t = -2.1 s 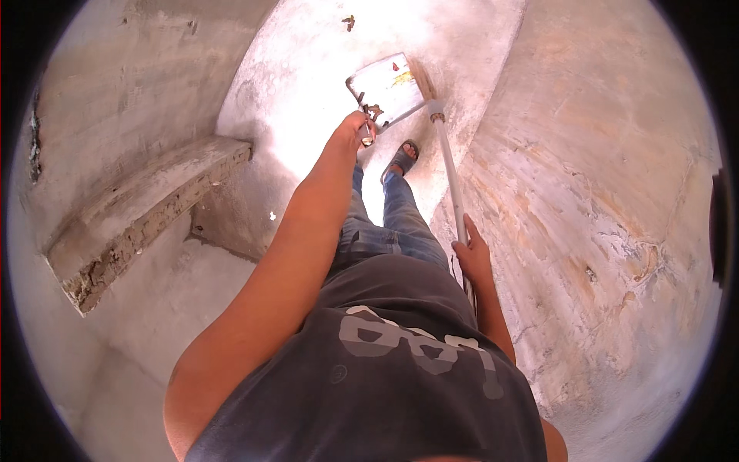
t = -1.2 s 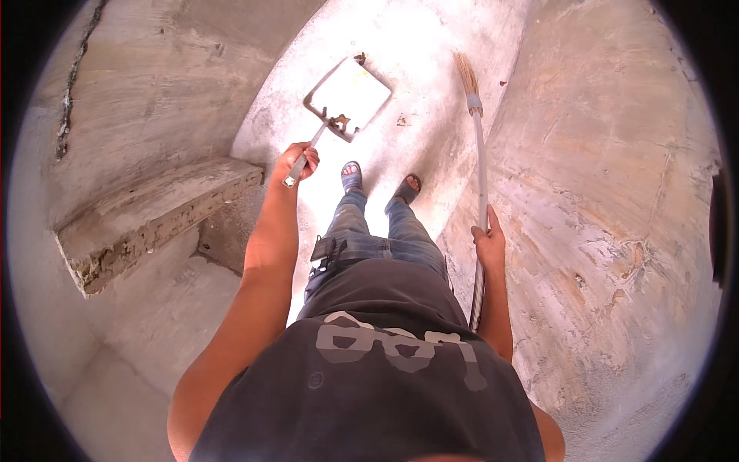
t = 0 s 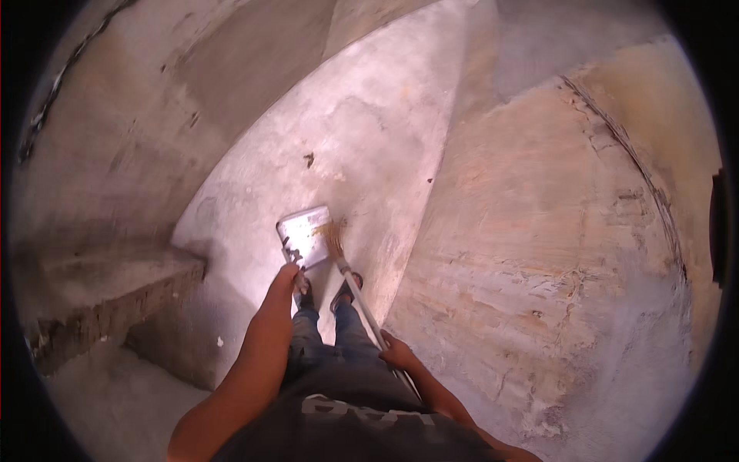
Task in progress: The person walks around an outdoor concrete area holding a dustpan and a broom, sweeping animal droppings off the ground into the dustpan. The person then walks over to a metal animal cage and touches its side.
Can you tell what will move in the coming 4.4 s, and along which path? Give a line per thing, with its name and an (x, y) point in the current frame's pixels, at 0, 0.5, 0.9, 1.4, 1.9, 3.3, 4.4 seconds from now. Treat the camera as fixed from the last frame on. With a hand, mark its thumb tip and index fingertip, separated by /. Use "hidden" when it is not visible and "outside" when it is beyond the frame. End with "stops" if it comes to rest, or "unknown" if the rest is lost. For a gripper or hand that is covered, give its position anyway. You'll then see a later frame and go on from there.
long-handled metal dustpan: (304, 238) (285, 217) (285, 181) (313, 146) (306, 140) (288, 146) (272, 159)
long-handled stick broom: (363, 304) (416, 239) (403, 214) (422, 176) (381, 195) (394, 161) (400, 166)
left hand: (301, 263)/(304, 268) (275, 241)/(274, 246) (278, 183)/(280, 184) (300, 146)/(304, 150) (299, 147)/(299, 147) (271, 159)/(272, 161) (269, 174)/(271, 172)
right hand: (386, 352)/(390, 329) (424, 286)/(430, 260) (434, 269)/(431, 244) (444, 221)/(443, 201) (408, 237)/(404, 218) (391, 175)/(397, 160) (404, 196)/(408, 172)

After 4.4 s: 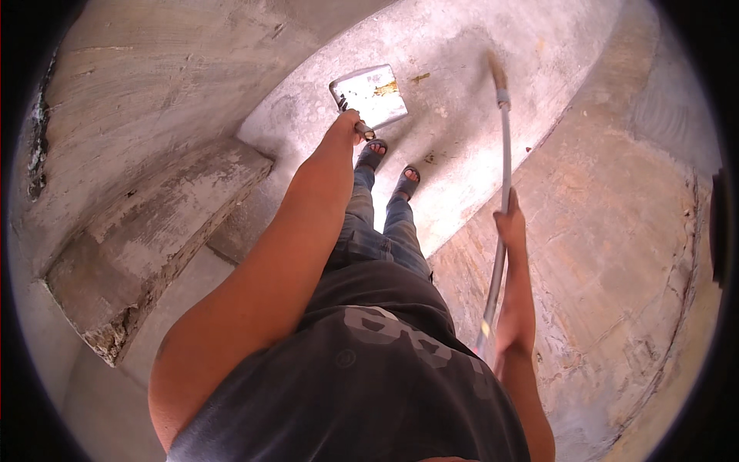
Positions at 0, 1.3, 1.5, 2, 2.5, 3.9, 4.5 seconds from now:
long-handled metal dustpan: (367, 99) (374, 102) (363, 105) (343, 157) (323, 276) (286, 397) (263, 393)
long-handled stick broom: (507, 179) (491, 168) (440, 200) (497, 175) (384, 227) (242, 367) (234, 354)
left hand: (360, 116)/(363, 115) (366, 117)/(371, 118) (355, 119)/(360, 120) (334, 207)/(332, 216) (345, 298)/(343, 304) (304, 393)/(306, 394) (278, 395)/(279, 395)
right hand: (496, 214)/(511, 189) (482, 200)/(494, 173) (457, 250)/(461, 217) (503, 216)/(507, 186) (451, 249)/(438, 229) (245, 361)/(239, 359) (246, 354)/(244, 349)

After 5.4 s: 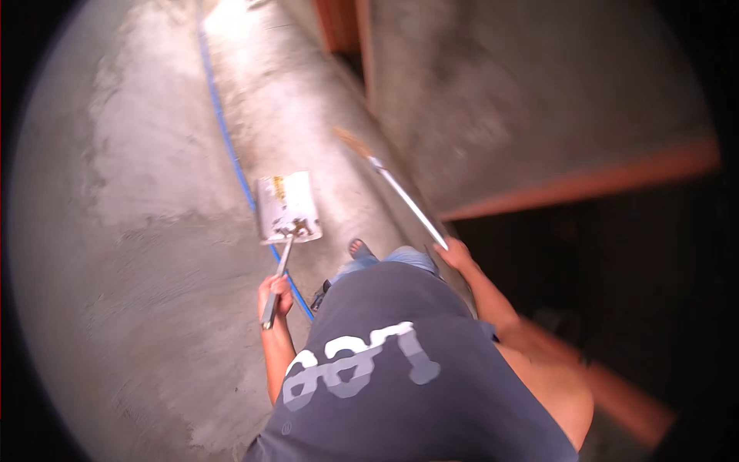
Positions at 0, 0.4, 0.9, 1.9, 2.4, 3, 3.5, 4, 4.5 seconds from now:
long-handled metal dustpan: (288, 211) (180, 107) (162, 98) (168, 37) (181, 19) outside outside outside outside
long-handled stick broom: (404, 196) (301, 121) (247, 58) (235, 14) (235, 4) outside outside outside outside
left hand: (277, 285)/(285, 285) (182, 176)/(187, 176) (158, 131)/(161, 130) (158, 53)/(159, 53) (173, 29)/(172, 29) (186, 2)/(187, 2) outside outside outside
right hand: (438, 250)/(444, 248) (340, 173)/(352, 176) (262, 69)/(270, 68) (239, 19)/(245, 19) (235, 10)/(241, 10) outside outside outside outside

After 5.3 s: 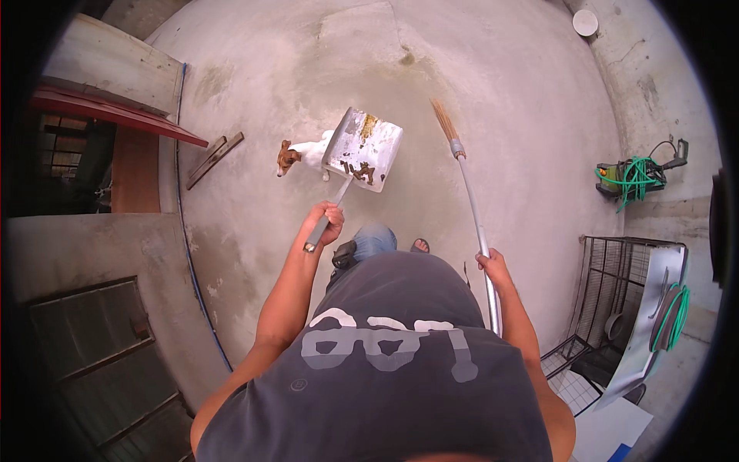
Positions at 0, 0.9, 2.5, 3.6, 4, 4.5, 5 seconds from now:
long-handled metal dustpan: (361, 151) outside outside outside outside outside outside
long-handled stick broom: (475, 208) (464, 16) outside outside outside outside outside
left hand: (334, 203)/(338, 206) (354, 11)/(354, 12) outside outside outside outside outside
right hand: (478, 257)/(481, 259) (474, 43)/(481, 38) outside outside outside outside outside

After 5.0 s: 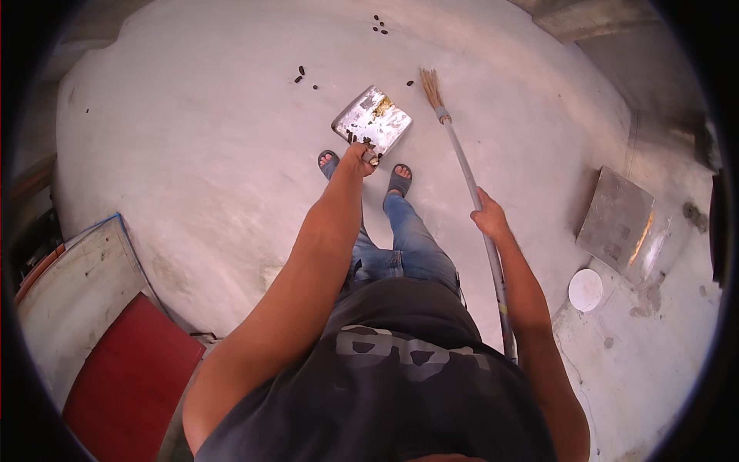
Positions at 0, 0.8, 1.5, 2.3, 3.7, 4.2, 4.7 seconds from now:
long-handled metal dustpan: (371, 124) (358, 115) (282, 127) (286, 87) (295, 70) (355, 29) (364, 26)
long-handled stick broom: (473, 192) (433, 177) (396, 110) (388, 51) (427, 67) (483, 46) (447, 58)
cluster of dark droppings: (303, 77) (303, 77) (303, 77) (303, 77) (294, 87) (348, 50) (356, 50)
cluster of dark droppings: (380, 25) (380, 25) (380, 25) (380, 25) (380, 25) (380, 25) (364, 22)
left hand: (369, 144)/(369, 146) (347, 148)/(345, 151) (288, 153)/(287, 151) (288, 100)/(290, 98) (287, 106)/(282, 109) (355, 45)/(354, 44) (362, 43)/(362, 42)
right hand: (480, 216)/(484, 191) (467, 263)/(468, 229) (429, 160)/(429, 128) (430, 76)/(419, 56) (462, 122)/(462, 96) (504, 80)/(505, 62) (490, 98)/(483, 80)

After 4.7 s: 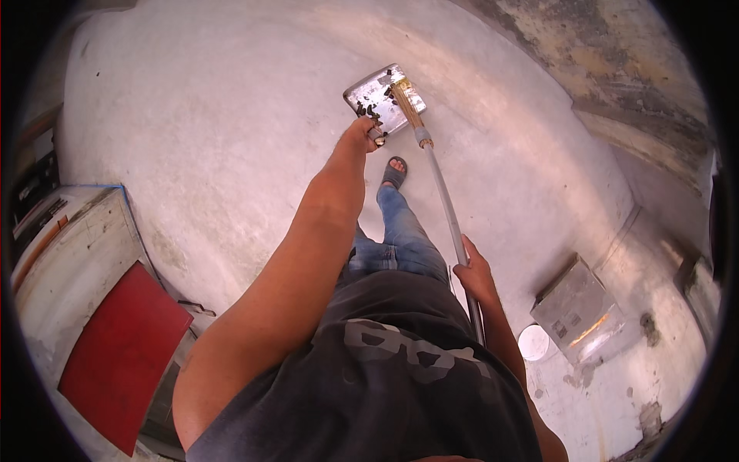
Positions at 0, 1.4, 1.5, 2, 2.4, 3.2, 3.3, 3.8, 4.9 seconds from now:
long-handled metal dustpan: (382, 102) (374, 100) (372, 102) (305, 102) (197, 134) (123, 185) (124, 180) (103, 150) (75, 106)
long-handled stick broom: (446, 202) (439, 195) (439, 179) (426, 95) (296, 49) (88, 78) (91, 79) (89, 83) (68, 65)
cluster of dark droppings: (369, 114) (362, 110) (360, 110) (315, 114) (219, 142) (140, 181) (139, 176) (116, 148) (83, 105)
cluster of dark droppings: (386, 85) (370, 108) (370, 107) (340, 104) (255, 124) (172, 168) (170, 164) (144, 139) (107, 99)
left hand: (376, 123)/(376, 124) (368, 121)/(366, 122) (365, 130)/(360, 132) (317, 148)/(312, 152) (212, 158)/(212, 162) (130, 190)/(130, 194) (129, 185)/(129, 189) (107, 166)/(108, 163) (75, 115)/(74, 116)
right hand: (461, 267)/(468, 236) (464, 263)/(468, 230) (467, 269)/(472, 235) (453, 175)/(457, 145) (353, 100)/(352, 72) (100, 74)/(103, 67) (102, 76)/(105, 69) (92, 86)/(95, 80) (66, 64)/(68, 60)

